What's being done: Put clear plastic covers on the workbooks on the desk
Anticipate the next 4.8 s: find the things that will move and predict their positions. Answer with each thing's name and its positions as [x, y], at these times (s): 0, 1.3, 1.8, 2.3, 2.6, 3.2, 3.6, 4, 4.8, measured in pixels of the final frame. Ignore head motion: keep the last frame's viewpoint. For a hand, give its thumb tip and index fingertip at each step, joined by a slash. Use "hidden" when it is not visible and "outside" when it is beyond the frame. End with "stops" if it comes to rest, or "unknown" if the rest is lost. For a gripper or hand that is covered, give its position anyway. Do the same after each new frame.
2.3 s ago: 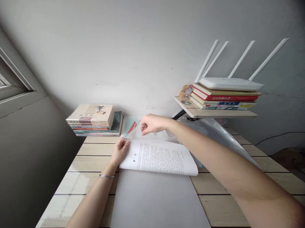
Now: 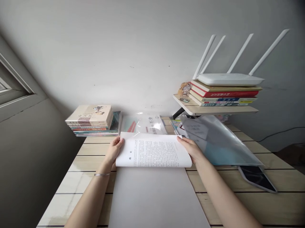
left hand: [125, 139]/[124, 140] [127, 141]/[124, 138] [127, 139]/[125, 138] [126, 139]/[124, 137] [127, 139]/[124, 138] [127, 140]/[123, 138] [127, 139]/[124, 137] [129, 138]/[124, 138] [128, 140]/[122, 134]
right hand: [175, 138]/[176, 142] [179, 138]/[182, 139] [178, 140]/[178, 144] [177, 139]/[175, 145] [177, 139]/[172, 139] [178, 138]/[179, 146] [181, 139]/[179, 145] [182, 138]/[176, 139] [180, 140]/[175, 139]

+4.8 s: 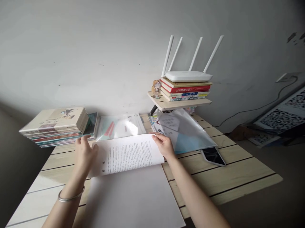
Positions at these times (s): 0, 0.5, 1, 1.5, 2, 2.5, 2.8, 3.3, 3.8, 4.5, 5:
left hand: [101, 144]/[94, 139] [143, 135]/[143, 136] unknown
right hand: [152, 136]/[149, 136] [152, 137]/[148, 136] [149, 137]/[149, 140] [153, 136]/[155, 130] [154, 138]/[151, 134] [155, 138]/[154, 133] [154, 138]/[153, 134] [152, 138]/[155, 130] [151, 139]/[147, 135] [150, 138]/[151, 135] [152, 139]/[155, 143]

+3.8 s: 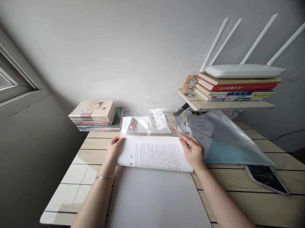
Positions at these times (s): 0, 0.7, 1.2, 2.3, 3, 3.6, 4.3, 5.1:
white workbook with a brown circle on its cover: [154, 170] [154, 168] [152, 168] [154, 166] [153, 164] [154, 163] [153, 161] [153, 159]
clear plastic book cover: [153, 124] [151, 123] [151, 123] [151, 121] [150, 121] [150, 119] [153, 119] [153, 118]
left hand: [126, 137]/[122, 140] [125, 136]/[124, 134] [125, 138]/[124, 135] [127, 139]/[126, 139] [129, 140]/[127, 142] stops
right hand: [181, 139]/[176, 134] [179, 138]/[179, 134] [181, 139]/[183, 144] [182, 138]/[187, 145] [182, 138]/[187, 145] [180, 139]/[180, 143] [181, 139]/[178, 139] [182, 140]/[178, 139]

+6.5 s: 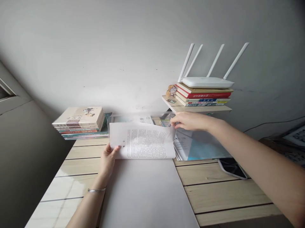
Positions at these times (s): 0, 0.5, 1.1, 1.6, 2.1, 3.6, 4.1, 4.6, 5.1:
white workbook with a brown circle on its cover: [143, 162] [144, 161] [144, 161] [144, 161] [141, 157] [142, 158] [144, 169] [144, 172] [145, 173]
clear plastic book cover: [142, 122] [141, 122] [142, 123] [140, 122] [138, 119] [141, 123] [147, 167] [145, 181] [147, 185]
left hand: [120, 146]/[118, 142] [119, 146]/[118, 141] [120, 147]/[119, 141] [121, 156]/[119, 150] [117, 149]/[113, 140] [117, 131]/[115, 125] [115, 166]/[113, 167] [114, 161]/[122, 161] [129, 149]/[130, 148]
right hand: [176, 127]/[175, 130] [173, 124]/[172, 127] [148, 125]/[149, 126] [146, 122]/[149, 126] [149, 122]/[149, 121] [168, 113]/[166, 111] [159, 142]/[160, 139] [154, 146]/[155, 144] [170, 156]/[169, 153]

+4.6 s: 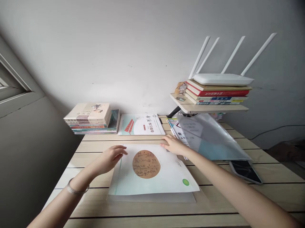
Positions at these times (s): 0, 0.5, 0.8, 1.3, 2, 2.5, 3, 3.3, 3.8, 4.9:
white workbook with a brown circle on its cover: [150, 168] [151, 169] [150, 175] [145, 154] [145, 145] [144, 149] stops
clear plastic book cover: [151, 177] [153, 181] [152, 184] [145, 159] [146, 150] [145, 154] stops
left hand: [122, 156]/[129, 157] [136, 145]/[136, 144] [141, 150]/[137, 149] [135, 131]/[137, 129] [147, 132]/[148, 127] [142, 129]/[140, 128] [164, 151]/[164, 141] [164, 149]/[166, 143] [166, 154]/[168, 148] [162, 151]/[165, 151]
right hand: [161, 144]/[161, 141] [177, 154]/[176, 151] [174, 155]/[176, 153] [169, 144]/[170, 139] [170, 150]/[172, 150] [168, 151]/[173, 155] [173, 153]/[175, 159] [174, 156]/[176, 162] [175, 159]/[179, 163] [167, 148]/[166, 147]

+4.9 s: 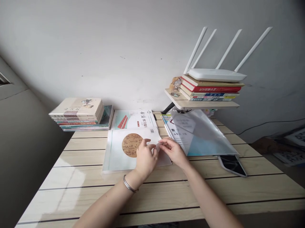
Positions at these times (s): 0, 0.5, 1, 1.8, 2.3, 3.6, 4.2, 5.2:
white workbook with a brown circle on its cover: [135, 148] [136, 148] [136, 148] [136, 148] [136, 148] [137, 148] [137, 149] [134, 167]
clear plastic book cover: [135, 153] [136, 153] [136, 153] [136, 153] [136, 153] [137, 153] [137, 152] [132, 170]
left hand: [154, 148]/[157, 148] [158, 148]/[161, 146] [160, 152]/[159, 151] [163, 157]/[163, 162] [161, 157]/[163, 162] [159, 169]/[162, 163] [125, 155]/[127, 144] [127, 154]/[125, 142]
right hand: [159, 145]/[159, 144] [161, 145]/[161, 146] [163, 147]/[164, 148] [171, 151]/[173, 157] [171, 153]/[171, 157] [175, 156]/[171, 160] [178, 168]/[168, 168] [142, 150]/[144, 139]

